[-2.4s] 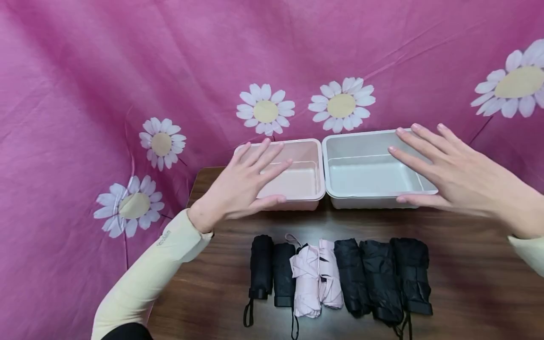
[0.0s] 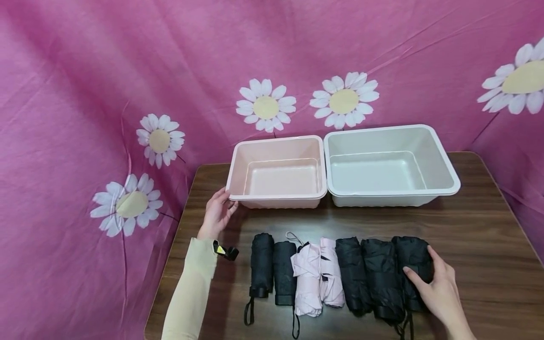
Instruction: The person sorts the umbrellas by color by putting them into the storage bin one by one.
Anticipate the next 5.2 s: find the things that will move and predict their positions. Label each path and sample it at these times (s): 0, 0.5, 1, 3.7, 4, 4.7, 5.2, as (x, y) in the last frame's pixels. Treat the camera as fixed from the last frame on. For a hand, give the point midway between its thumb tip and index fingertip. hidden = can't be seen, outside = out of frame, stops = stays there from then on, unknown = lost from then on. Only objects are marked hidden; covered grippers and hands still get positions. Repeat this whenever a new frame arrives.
black folded umbrella: (414, 270) (414, 271) (414, 272) hidden (444, 210) (434, 193) (420, 182)

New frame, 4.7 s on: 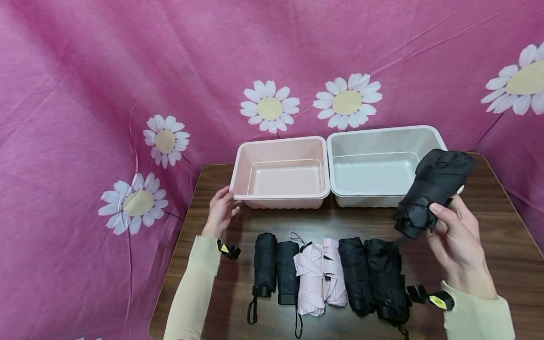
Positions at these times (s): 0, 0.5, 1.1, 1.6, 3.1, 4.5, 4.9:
black folded umbrella: (434, 191) (420, 180) (401, 169) (386, 160) (327, 157) (314, 161) (275, 184)
right hand: (442, 195) (430, 185) (410, 171) (393, 164) (335, 156) (328, 157) (343, 154)

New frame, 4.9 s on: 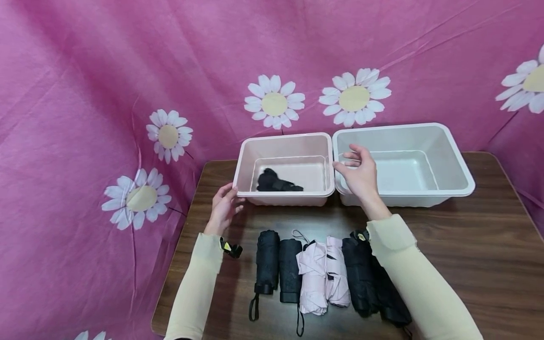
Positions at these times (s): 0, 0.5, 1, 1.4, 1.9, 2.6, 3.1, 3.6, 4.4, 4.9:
black folded umbrella: (388, 293) (388, 293) (388, 293) (388, 293) (388, 293) (398, 285) (396, 284) (396, 282) (401, 272) (408, 262)
right hand: (350, 152) (380, 151) (416, 163) (426, 184) (406, 234) (400, 261) (401, 263) (402, 262) (407, 251) (414, 240)

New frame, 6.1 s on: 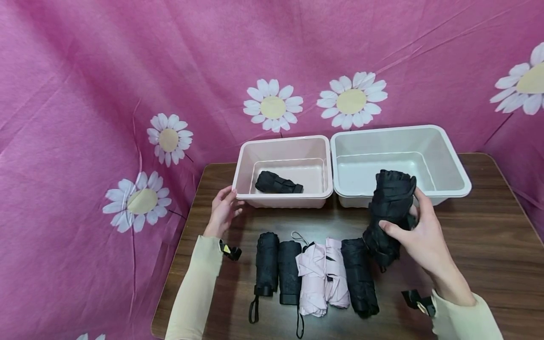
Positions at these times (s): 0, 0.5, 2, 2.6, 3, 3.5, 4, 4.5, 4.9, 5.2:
black folded umbrella: (389, 216) (384, 198) (350, 162) (339, 160) (331, 160) (327, 161) (325, 159) (304, 174) stops
right hand: (406, 202) (399, 185) (365, 150) (352, 150) (345, 149) (341, 149) (339, 148) (344, 149) (351, 151) (359, 159)

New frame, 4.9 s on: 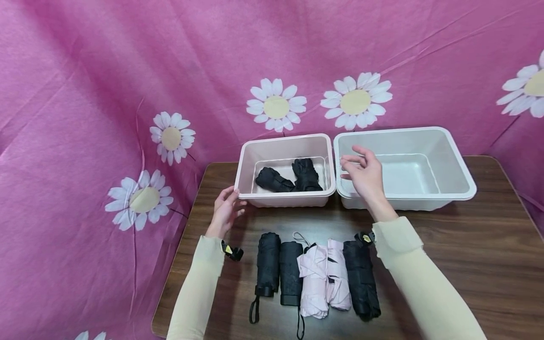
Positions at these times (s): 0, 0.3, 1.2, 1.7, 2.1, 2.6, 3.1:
right hand: (354, 153) (363, 161) (379, 216) (373, 255) (370, 263) (369, 263) (375, 261)

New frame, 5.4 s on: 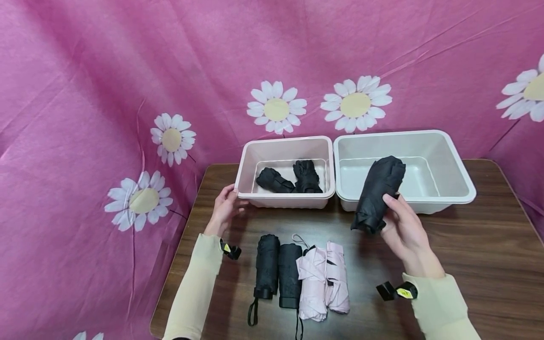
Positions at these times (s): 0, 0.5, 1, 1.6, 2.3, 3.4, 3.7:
black folded umbrella: hidden hidden (362, 165) (332, 160) (295, 165) (280, 183) (273, 190)

